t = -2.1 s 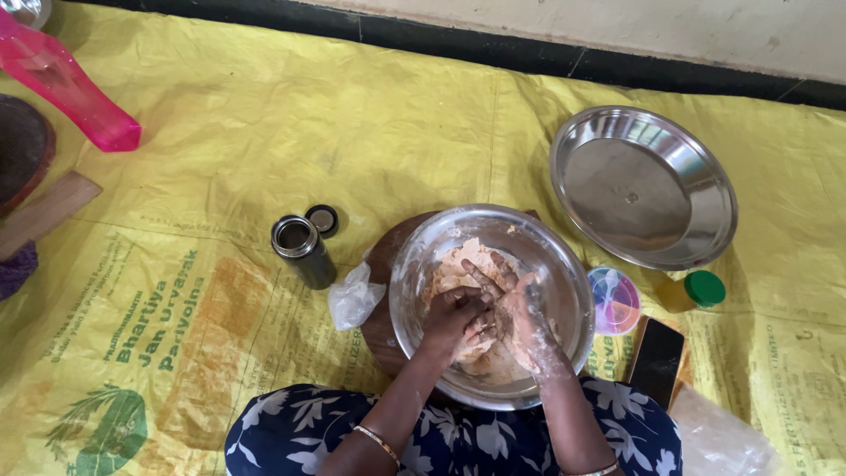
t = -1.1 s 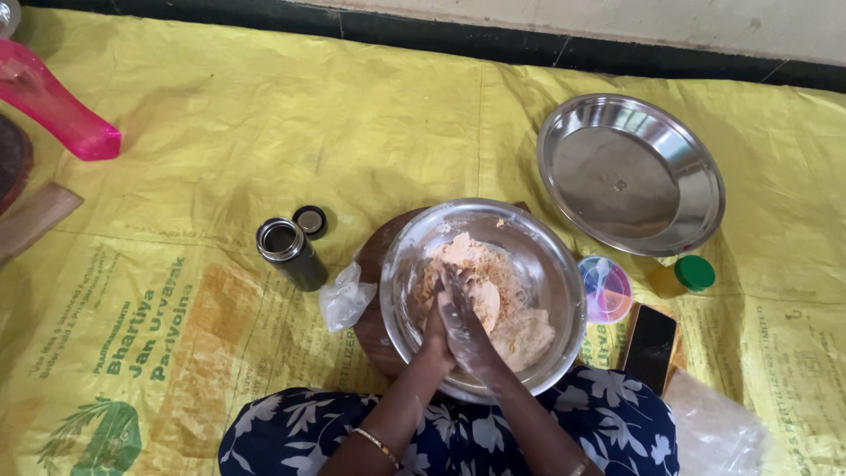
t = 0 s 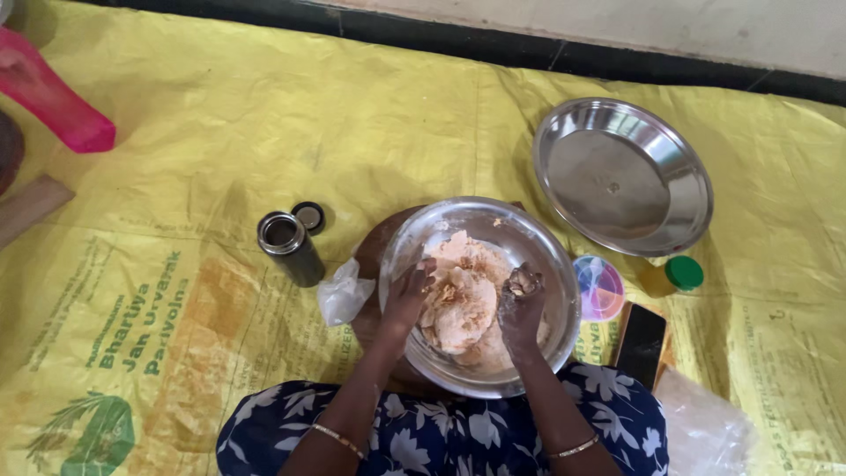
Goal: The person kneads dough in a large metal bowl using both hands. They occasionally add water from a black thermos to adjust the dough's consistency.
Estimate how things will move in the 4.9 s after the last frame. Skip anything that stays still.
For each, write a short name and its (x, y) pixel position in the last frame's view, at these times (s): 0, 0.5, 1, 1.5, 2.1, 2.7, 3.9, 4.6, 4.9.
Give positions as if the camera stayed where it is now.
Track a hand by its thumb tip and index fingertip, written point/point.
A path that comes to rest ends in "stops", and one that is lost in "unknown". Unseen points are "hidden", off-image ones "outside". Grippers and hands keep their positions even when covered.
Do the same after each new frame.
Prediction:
left hand: (425, 265)/(433, 261) (424, 260)/(430, 258) (426, 265)/(431, 267) (436, 259)/(439, 274) (452, 278)/(457, 275) (433, 269)/(429, 270) (431, 270)/(432, 261) (400, 278)/(387, 240) (397, 282)/(388, 243)
right hand: (505, 288)/(523, 271) (528, 277)/(529, 288) (493, 304)/(488, 301) (514, 291)/(516, 267) (505, 265)/(508, 241) (506, 269)/(502, 265) (493, 287)/(490, 279) (453, 350)/(460, 277) (436, 322)/(438, 276)

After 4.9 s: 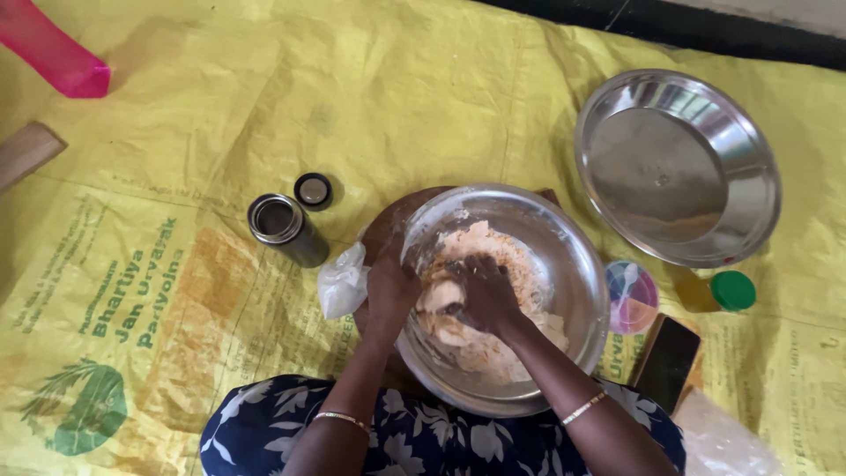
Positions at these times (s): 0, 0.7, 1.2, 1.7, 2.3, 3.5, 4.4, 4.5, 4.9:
pale orange dough: (468, 296) (463, 284) (484, 292) (481, 300) (472, 269) (479, 294) (477, 288) stops
right hand: (446, 311)/(453, 262) (468, 260)/(488, 235) (527, 332)/(508, 306) (465, 329)/(446, 295) (458, 231)/(482, 211) (501, 279)/(501, 245) (440, 284)/(440, 256) (438, 266)/(437, 241) (437, 267)/(448, 234)

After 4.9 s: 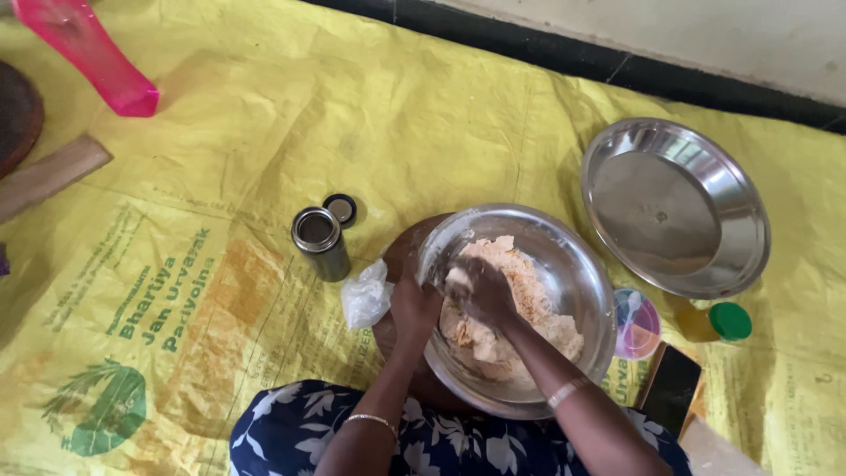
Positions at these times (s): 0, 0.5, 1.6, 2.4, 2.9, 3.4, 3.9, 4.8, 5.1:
black thermos: (321, 245) (321, 245) (321, 245) (321, 245) (321, 240) (343, 228) (405, 229) stops
large steel mixing bowl: (513, 311) (513, 310) (513, 313) (511, 305) (511, 305) (489, 329) (498, 331) stops
pale orange dough: (492, 309) (491, 311) (492, 316) (506, 312) (495, 312) (479, 333) (489, 334) (475, 336) (474, 334)
left hand: (429, 282)/(413, 249) (426, 287)/(413, 246) (431, 286)/(415, 247) (482, 289)/(484, 258) (357, 241)/(283, 225) (370, 242)/(317, 211) (450, 259)/(435, 212) (445, 263)/(463, 229) (444, 259)/(469, 228)
right hand: (451, 288)/(463, 258) (483, 350)/(446, 319) (503, 343)/(490, 313) (483, 290)/(491, 273) (483, 293)/(491, 276) (464, 325)/(470, 303) (478, 320)/(481, 303) (483, 306)/(501, 283) (480, 306)/(499, 283)

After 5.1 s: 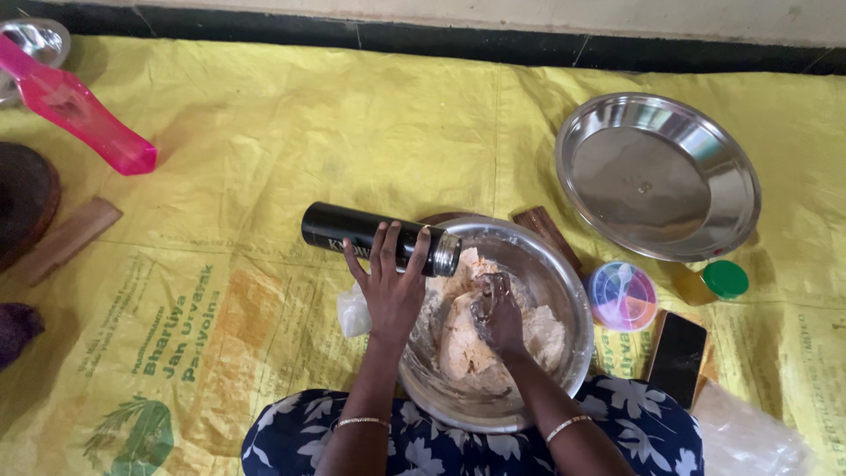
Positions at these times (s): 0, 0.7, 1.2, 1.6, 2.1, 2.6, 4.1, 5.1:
black thermos: (379, 239) (381, 240) (379, 239) (378, 239) (377, 239) (375, 239) (322, 257) (322, 257)
pale orange dough: (478, 331) (477, 331) (472, 330) (473, 329) (474, 331) (472, 332) (475, 332) (462, 314)
left hand: (414, 263)/(426, 230) (411, 264)/(430, 233) (410, 260)/(430, 232) (411, 262)/(433, 235) (407, 263)/(432, 235) (409, 262)/(432, 234) (417, 285)/(390, 244) (399, 291)/(392, 251)
right hand: (480, 302)/(495, 277) (478, 302)/(495, 275) (481, 298)/(493, 272) (481, 302)/(494, 274) (481, 302)/(494, 276) (482, 302)/(493, 280) (463, 322)/(479, 272) (465, 306)/(473, 270)

